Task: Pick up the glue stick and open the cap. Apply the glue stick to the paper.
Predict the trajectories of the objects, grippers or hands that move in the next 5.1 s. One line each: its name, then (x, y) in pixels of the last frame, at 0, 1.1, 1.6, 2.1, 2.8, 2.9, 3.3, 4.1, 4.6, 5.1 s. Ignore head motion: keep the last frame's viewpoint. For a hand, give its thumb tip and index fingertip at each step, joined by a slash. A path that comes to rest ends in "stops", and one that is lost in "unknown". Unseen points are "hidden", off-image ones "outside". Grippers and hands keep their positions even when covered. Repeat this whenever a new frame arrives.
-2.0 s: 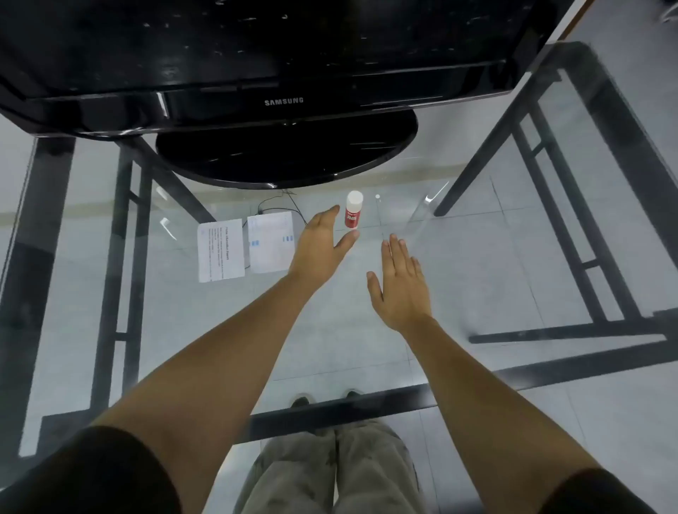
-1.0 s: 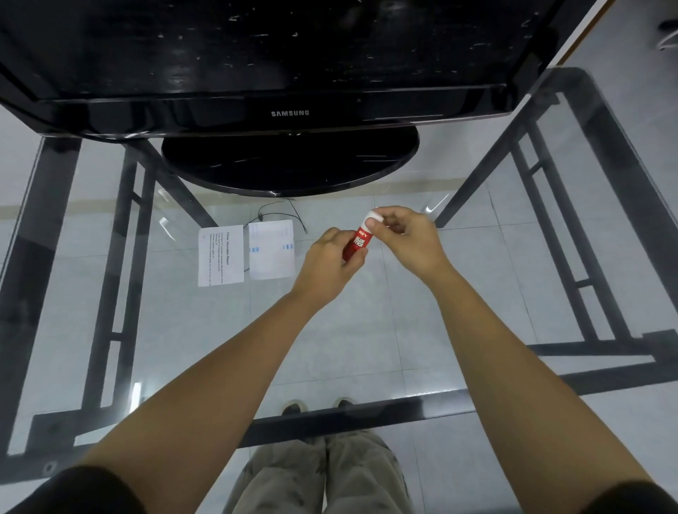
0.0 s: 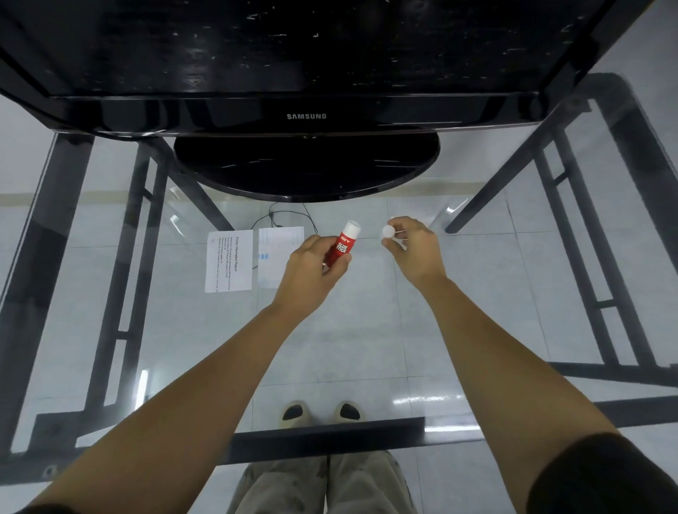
red and white glue stick: (341, 246) (325, 232) (327, 234) (323, 244) (305, 246) (304, 246) (302, 248) (297, 266) (298, 257) (289, 251)
left hand: (347, 254)/(340, 240) (327, 253)/(310, 229) (311, 269)/(302, 246) (299, 273)/(310, 266) (289, 277)/(275, 280) (285, 277)/(276, 264) (281, 283)/(271, 279) (261, 284)/(271, 286) (259, 277)/(276, 280) (250, 278)/(270, 265)
right hand: (386, 240)/(390, 224) (334, 196)/(338, 222) (335, 206)/(332, 222) (336, 216)/(325, 225) (319, 220)/(309, 226) (319, 221)/(309, 227) (316, 223)/(305, 229) (308, 238)/(296, 248) (311, 234)/(300, 238) (290, 230)/(281, 236)

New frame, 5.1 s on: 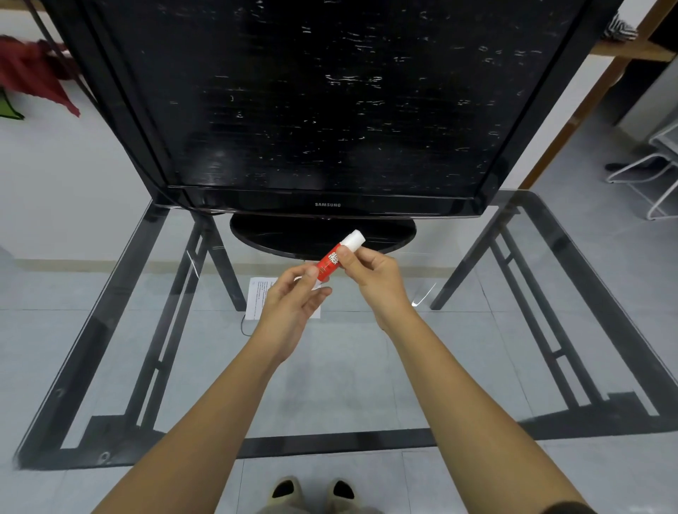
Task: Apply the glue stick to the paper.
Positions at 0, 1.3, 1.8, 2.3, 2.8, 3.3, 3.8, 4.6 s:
red and white glue stick: (334, 260) (262, 267) (266, 275) (294, 311) (298, 316) (307, 325) (320, 336) (325, 326)
white paper with blue marks: (315, 312) (302, 293) (303, 295) (332, 331) stops
left hand: (313, 271)/(321, 269) (247, 279)/(252, 278) (251, 288)/(254, 286) (282, 318)/(282, 314) (282, 308)/(284, 303) (316, 335)/(315, 321) (325, 345)/(325, 331) (330, 337)/(328, 327)
right hand: (336, 248)/(328, 254) (303, 309)/(319, 291) (314, 305)/(314, 297) (340, 346)/(342, 332) (342, 346)/(344, 332) (341, 350)/(346, 323) stops

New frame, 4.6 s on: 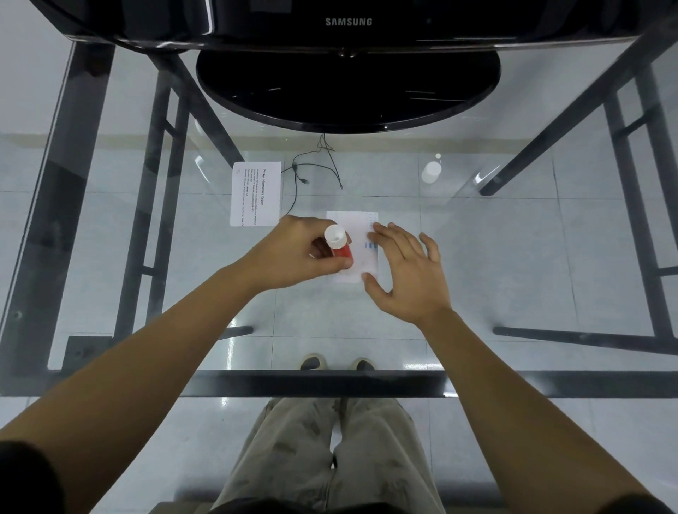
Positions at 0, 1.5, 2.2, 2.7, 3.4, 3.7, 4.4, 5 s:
red and white glue stick: (339, 244) (340, 207) (345, 206) (360, 209) (371, 205) (363, 204) (342, 221) (337, 211)
left hand: (347, 260)/(345, 245) (350, 224)/(343, 213) (358, 223)/(354, 208) (371, 222)/(368, 206) (378, 220)/(375, 208) (372, 211)/(366, 198) (354, 235)/(350, 222) (352, 232)/(347, 215)
right hand: (366, 271)/(373, 232) (366, 271)/(372, 232) (365, 272)/(376, 245) (365, 272)/(374, 245) (365, 272)/(374, 245) (367, 271)/(374, 245) (374, 273)/(374, 245) (375, 277)/(382, 230)

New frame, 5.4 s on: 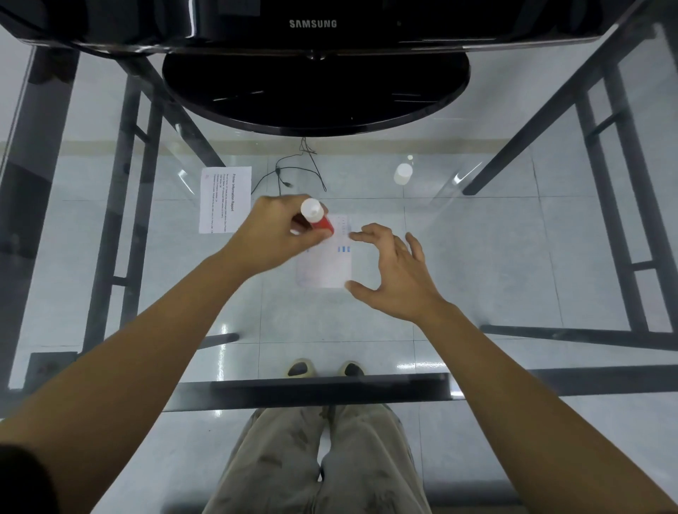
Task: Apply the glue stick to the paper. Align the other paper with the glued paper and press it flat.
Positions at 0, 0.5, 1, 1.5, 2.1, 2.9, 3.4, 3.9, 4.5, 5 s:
red and white glue stick: (318, 217) (330, 228) (334, 221) (315, 216) (301, 230) (298, 217) (368, 153) (377, 156) stops
white paper with black text: (225, 199) (225, 199) (225, 199) (225, 199) (225, 199) (225, 199) (225, 199) (225, 199) (224, 198) (267, 237)
left hand: (329, 232)/(325, 218) (339, 245)/(339, 230) (342, 236)/(338, 224) (328, 234)/(323, 218) (311, 246)/(309, 232) (299, 223)/(275, 232) (372, 171)/(370, 147) (380, 174)/(373, 134) (232, 235)/(223, 208) (262, 278)/(259, 255)
right hand: (347, 282)/(361, 229) (346, 281)/(361, 229) (346, 281)/(360, 228) (347, 281)/(361, 230) (347, 280)/(343, 244) (351, 259)/(358, 227) (380, 235)/(404, 198) (381, 235)/(404, 199) (329, 268)/(366, 237) (319, 280)/(356, 244)

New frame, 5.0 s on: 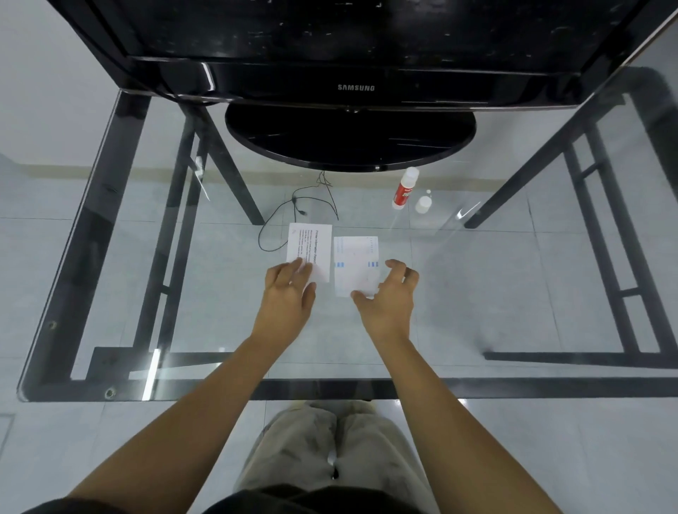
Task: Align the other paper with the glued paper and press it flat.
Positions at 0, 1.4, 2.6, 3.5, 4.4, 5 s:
white paper with blue marks: (356, 266) (427, 245) (363, 237) (364, 254) stops
white paper with black text: (309, 252) (362, 252) hidden hidden hidden hidden
left hand: (305, 287)/(303, 267) (357, 269)/(356, 252) (343, 231)/(346, 233) (343, 247)/(338, 237) (346, 244)/(341, 231) (347, 242)/(341, 230)
right hand: (354, 289)/(387, 260) (425, 270)/(425, 268) (375, 256)/(383, 238) (387, 246)/(389, 240) (386, 243)/(388, 235) (386, 239)/(390, 233)

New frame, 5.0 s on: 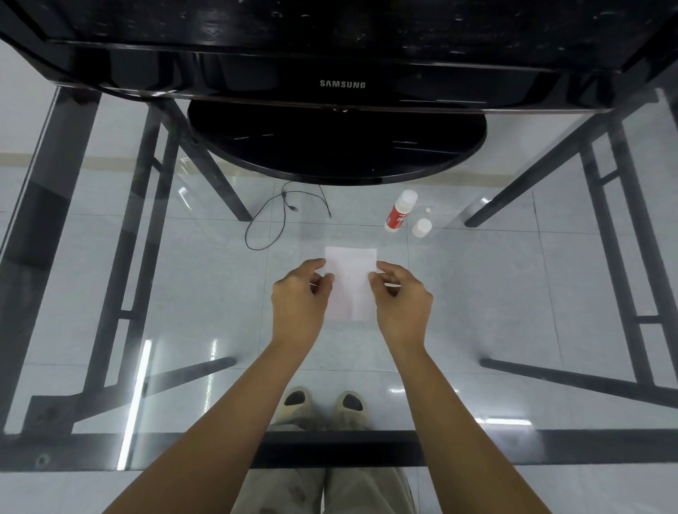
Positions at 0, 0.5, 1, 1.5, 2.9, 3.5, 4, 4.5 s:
left hand: (329, 273)/(323, 258) (329, 273)/(323, 258) (329, 274)/(321, 258) (327, 298)/(318, 269) (338, 296)/(324, 253) (337, 319)/(338, 275) (328, 328)/(348, 290) (329, 301)/(343, 263)
right hand: (376, 270)/(381, 261) (377, 270)/(382, 260) (366, 275)/(373, 250) (365, 287)/(369, 249) stops

